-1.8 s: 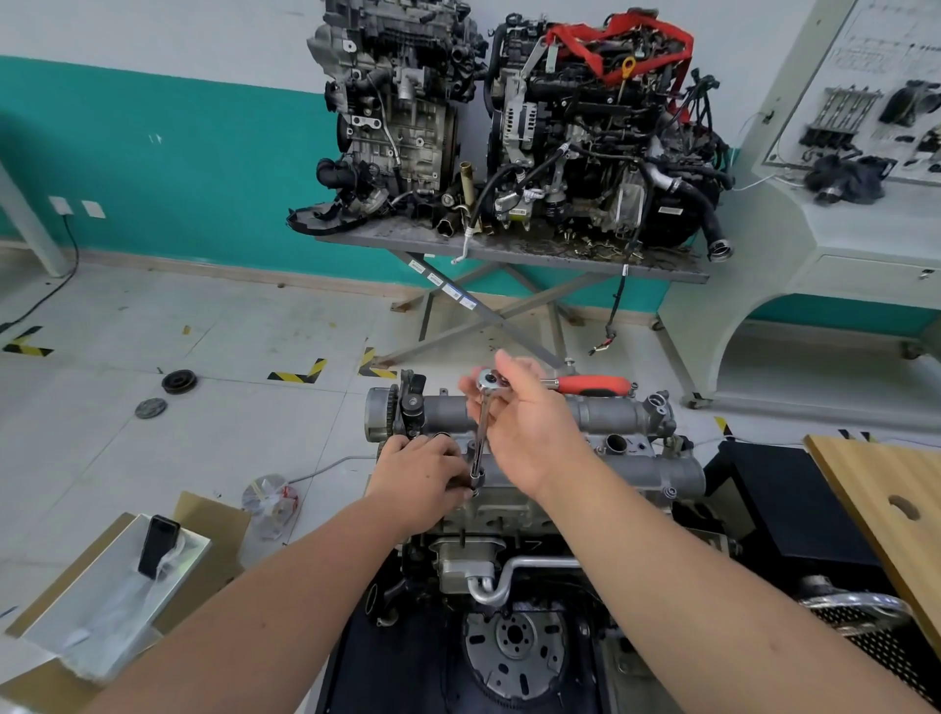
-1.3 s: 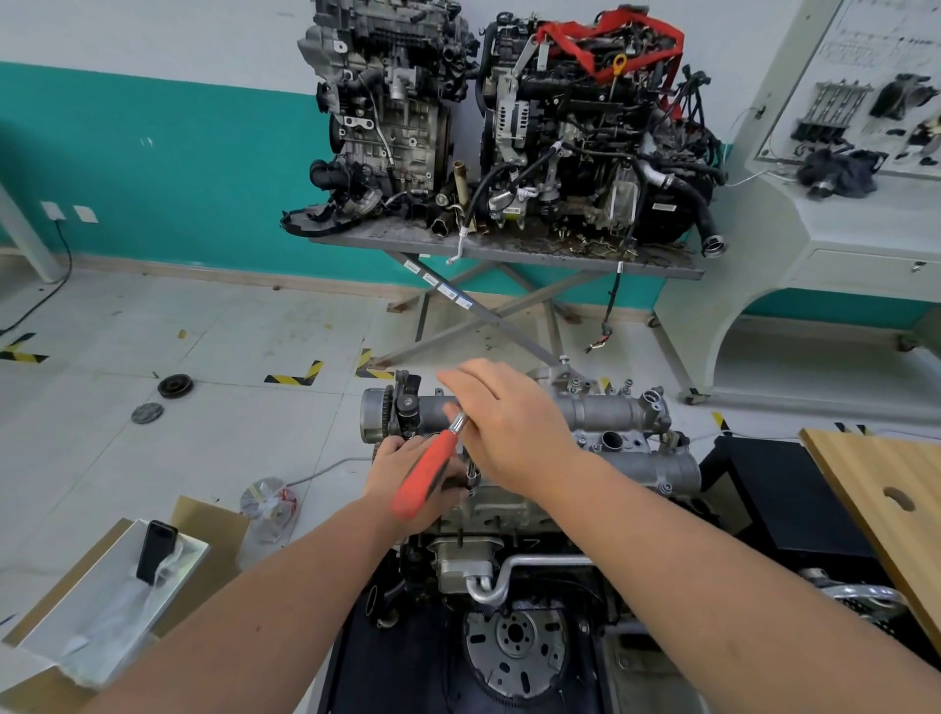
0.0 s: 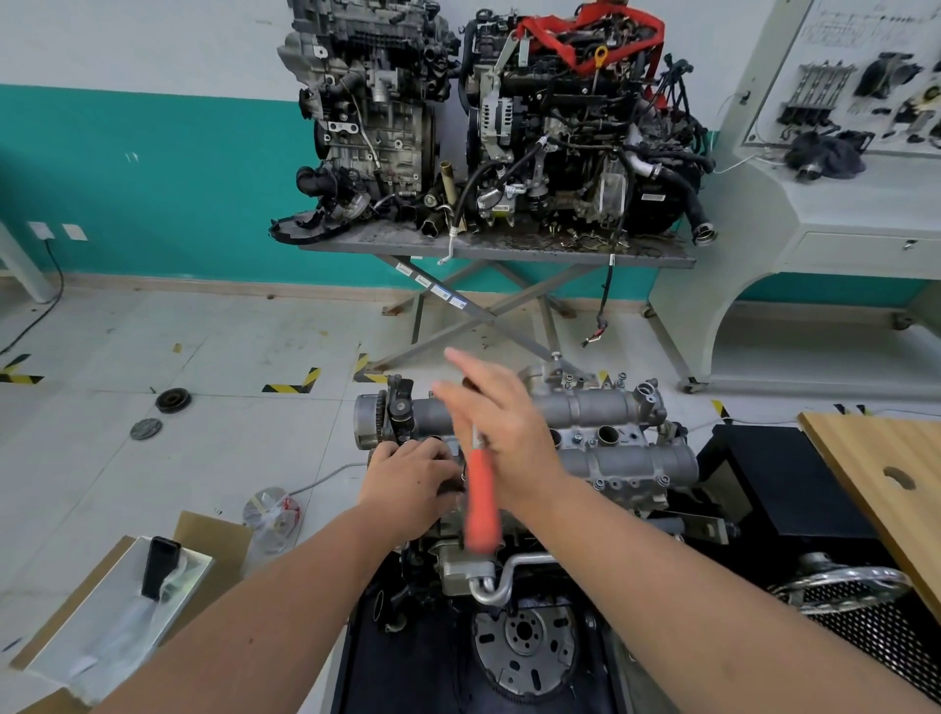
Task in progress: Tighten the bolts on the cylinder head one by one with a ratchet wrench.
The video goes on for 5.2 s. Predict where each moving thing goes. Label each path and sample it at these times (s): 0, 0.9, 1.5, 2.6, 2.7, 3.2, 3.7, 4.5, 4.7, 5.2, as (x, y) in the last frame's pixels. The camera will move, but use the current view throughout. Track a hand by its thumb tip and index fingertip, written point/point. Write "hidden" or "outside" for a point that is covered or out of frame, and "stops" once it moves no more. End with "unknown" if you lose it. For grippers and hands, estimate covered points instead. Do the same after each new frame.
ratchet wrench with red handle and extension bar: (478, 449) (453, 361) (444, 438) (518, 381) (519, 386) (488, 438) (533, 405) (505, 358) (491, 357) (492, 355)
right hand: (455, 401)/(431, 379) (444, 376)/(445, 390) (457, 403)/(429, 384) (465, 358)/(464, 367) (466, 359)/(454, 361) (455, 392)/(429, 382) (476, 377)/(459, 361) (480, 360)/(465, 378) (480, 371)/(455, 383) (466, 368)/(472, 372)

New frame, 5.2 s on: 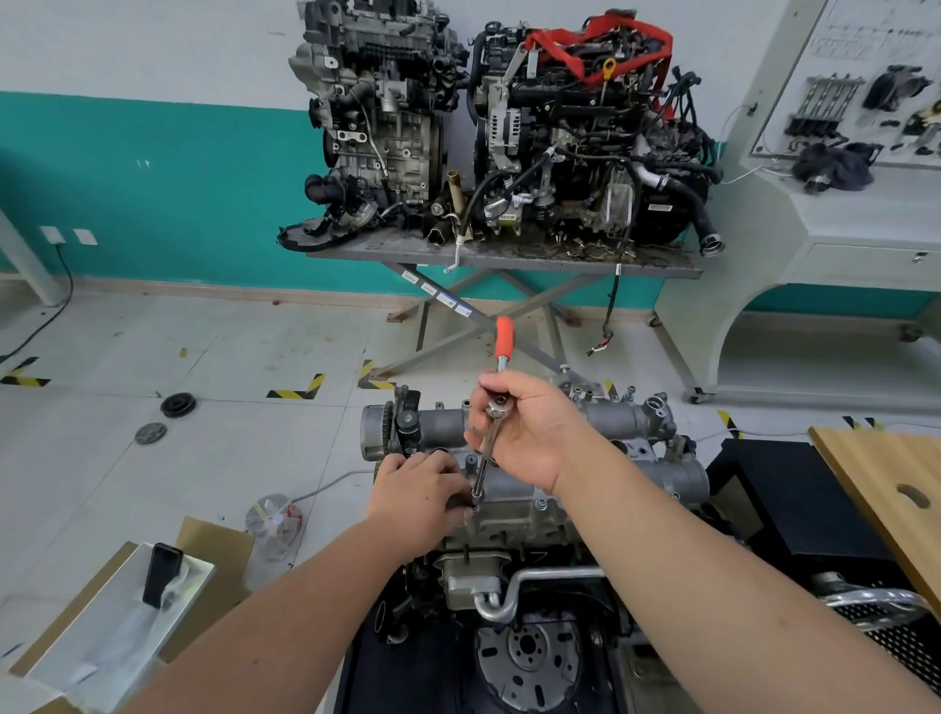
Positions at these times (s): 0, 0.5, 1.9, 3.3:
ratchet wrench with red handle and extension bar: (501, 368) (495, 374) (449, 454) (482, 459)
right hand: (475, 382)/(482, 386) (467, 389)/(471, 402) (456, 422)/(438, 392) (461, 423)/(432, 393)

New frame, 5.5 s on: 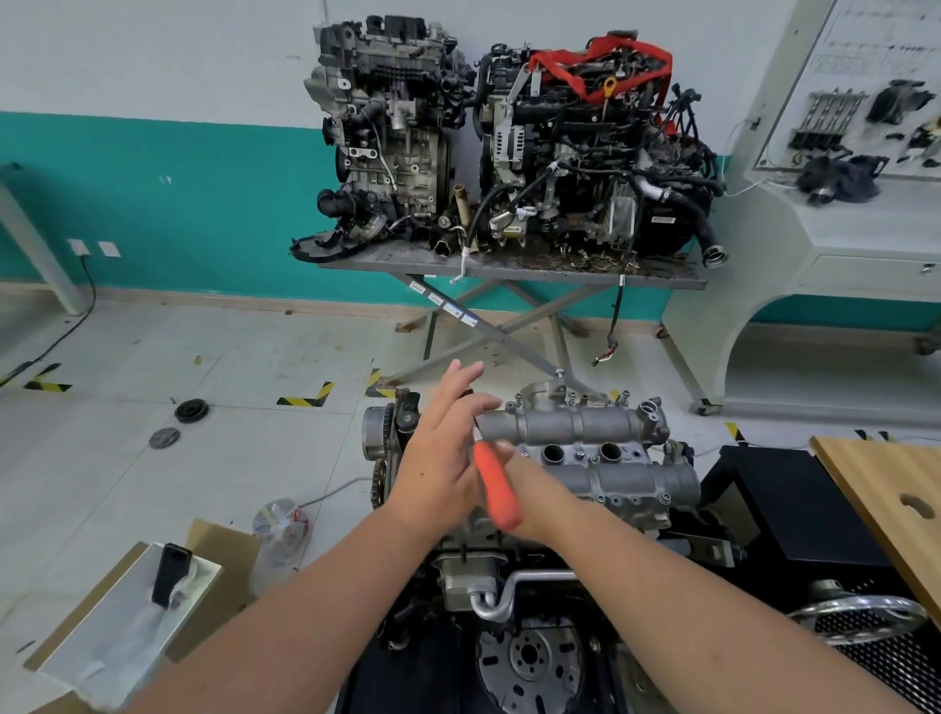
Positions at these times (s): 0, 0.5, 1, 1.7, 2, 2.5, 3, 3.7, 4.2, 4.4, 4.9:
ratchet wrench with red handle and extension bar: (479, 442) (444, 370) (467, 452) (447, 366) (516, 426) (400, 412) (465, 365) (422, 436) (440, 369) (476, 363) (492, 432)
left hand: (496, 431)/(500, 406) (469, 386)/(476, 398) (508, 411)/(487, 417) (463, 383)/(464, 401) (523, 413)/(486, 413) (430, 373)/(474, 376) (484, 366)/(481, 393) (448, 378)/(479, 373) (469, 362)/(474, 386) (494, 359)/(485, 392) (517, 412)/(486, 407)
right hand: (472, 484)/(475, 495) (458, 488)/(477, 495) (460, 478)/(468, 481) (456, 494)/(482, 489) (458, 489)/(468, 473) (459, 481)/(473, 486) (456, 493)/(473, 495) (466, 481)/(475, 482) (456, 489)/(476, 490) (457, 490)/(478, 492) (452, 469)/(449, 457)

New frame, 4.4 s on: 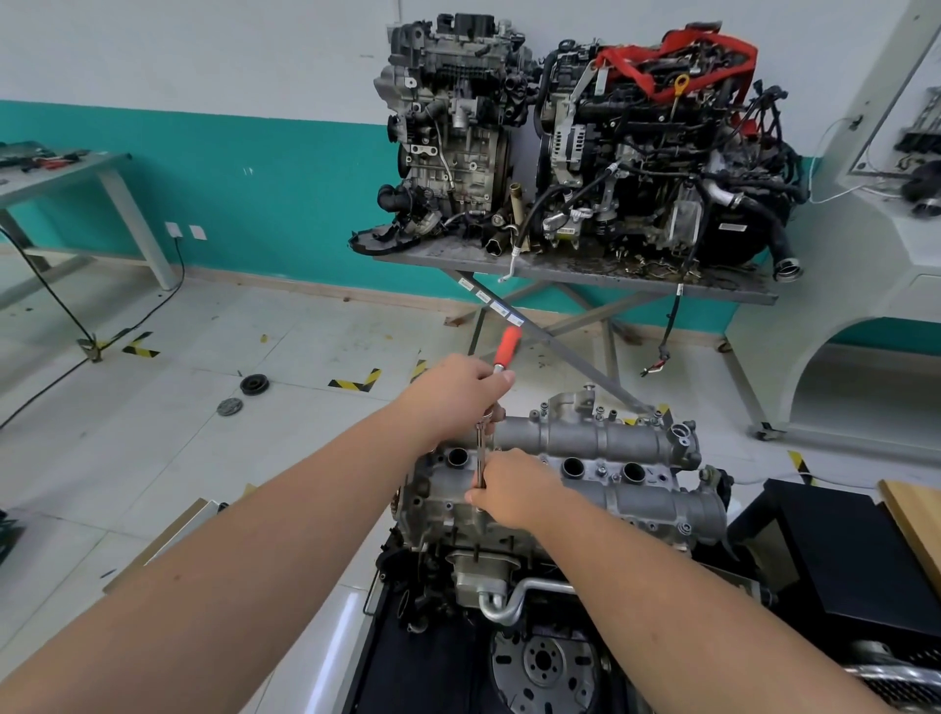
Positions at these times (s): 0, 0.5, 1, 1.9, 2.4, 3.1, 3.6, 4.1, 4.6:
ratchet wrench with red handle and extension bar: (497, 371) (506, 441) (450, 374) (536, 396) (536, 396) (540, 396) (539, 396) (542, 425) (427, 432)
left hand: (511, 370)/(500, 401) (527, 425)/(500, 416) (468, 369)/(485, 389) (533, 401)/(504, 414) (532, 401)/(504, 414) (535, 399)/(506, 413) (537, 398)/(508, 410) (531, 417)/(504, 412) (460, 375)/(500, 390)
right hand: (469, 492)/(489, 496) (466, 472)/(466, 458) (472, 489)/(488, 493) (466, 491)/(486, 484) (467, 492)/(482, 493) (467, 491)/(486, 490) (468, 490)/(484, 490) (467, 492)/(486, 495) (483, 478)/(478, 483)

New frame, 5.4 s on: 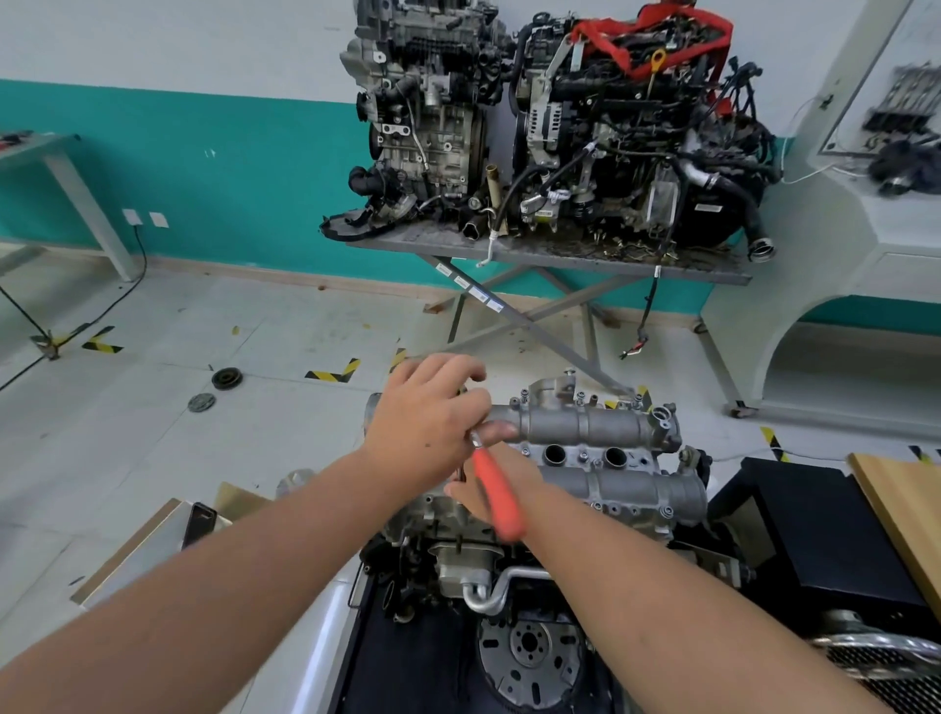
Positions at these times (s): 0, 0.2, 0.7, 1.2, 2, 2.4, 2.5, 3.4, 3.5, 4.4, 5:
ratchet wrench with red handle and extension bar: (476, 445) (417, 432) (470, 365) (462, 445) (482, 366) (441, 443) (410, 431) (448, 363) (459, 360) (458, 445) (484, 372)
left hand: (498, 414)/(479, 411) (450, 379)/(482, 381) (484, 370)/(481, 396) (484, 413)/(477, 407) (491, 376)/(469, 393) (470, 406)/(477, 401) (435, 382)/(473, 384) (470, 380)/(469, 393) (478, 381)/(480, 396) (470, 406)/(482, 410) (493, 389)/(473, 401)
right hand: (453, 480)/(458, 476) (453, 477)/(462, 478) (446, 482)/(463, 483) (453, 479)/(460, 479) (447, 485)/(466, 494) (452, 478)/(460, 480) (451, 481)/(463, 484) (447, 483)/(467, 496) (447, 483)/(466, 495) (450, 476)/(458, 476) (448, 483)/(468, 491)

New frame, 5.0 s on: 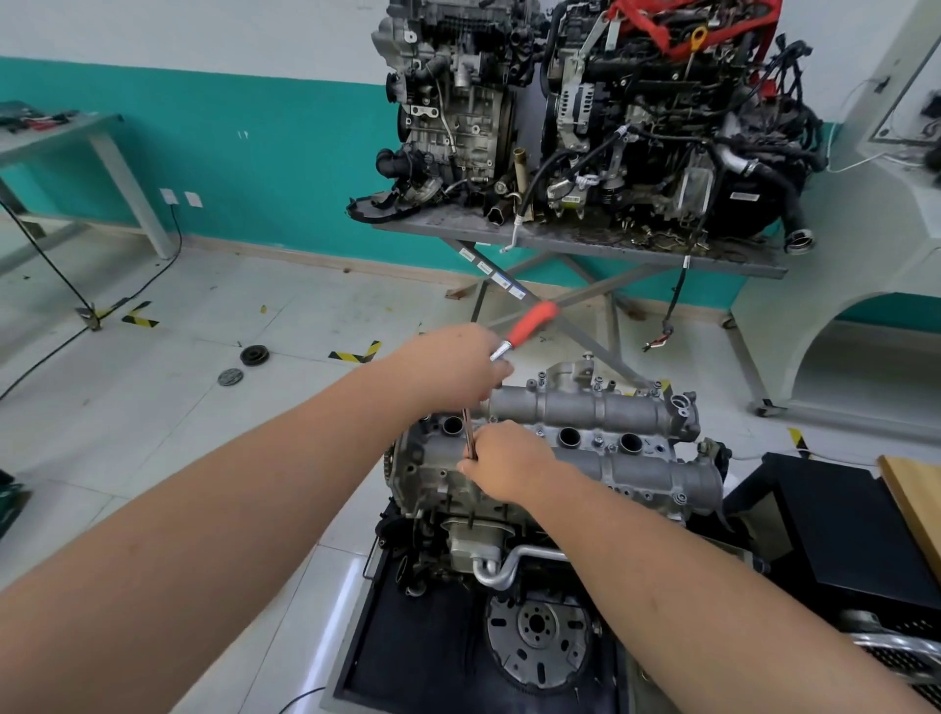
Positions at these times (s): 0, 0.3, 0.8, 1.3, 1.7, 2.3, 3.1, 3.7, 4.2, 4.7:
ratchet wrench with red handle and extension bar: (501, 350) (489, 407) (437, 343) (500, 411) (425, 346) (518, 362) (411, 359) (450, 343) (523, 378) (432, 345)
left hand: (509, 366)/(489, 377) (492, 389)/(485, 384) (467, 345)/(476, 360) (507, 396)/(484, 388) (454, 338)/(475, 356) (509, 364)/(486, 370) (414, 323)/(457, 348) (475, 336)/(470, 372) (518, 383)/(489, 389) (455, 342)/(494, 367)
right hand: (462, 458)/(482, 467) (459, 453)/(468, 445) (461, 458)/(481, 470) (466, 457)/(473, 451) (465, 455)/(479, 460) (460, 456)/(479, 455) (461, 458)/(485, 468) (458, 458)/(482, 465) stops

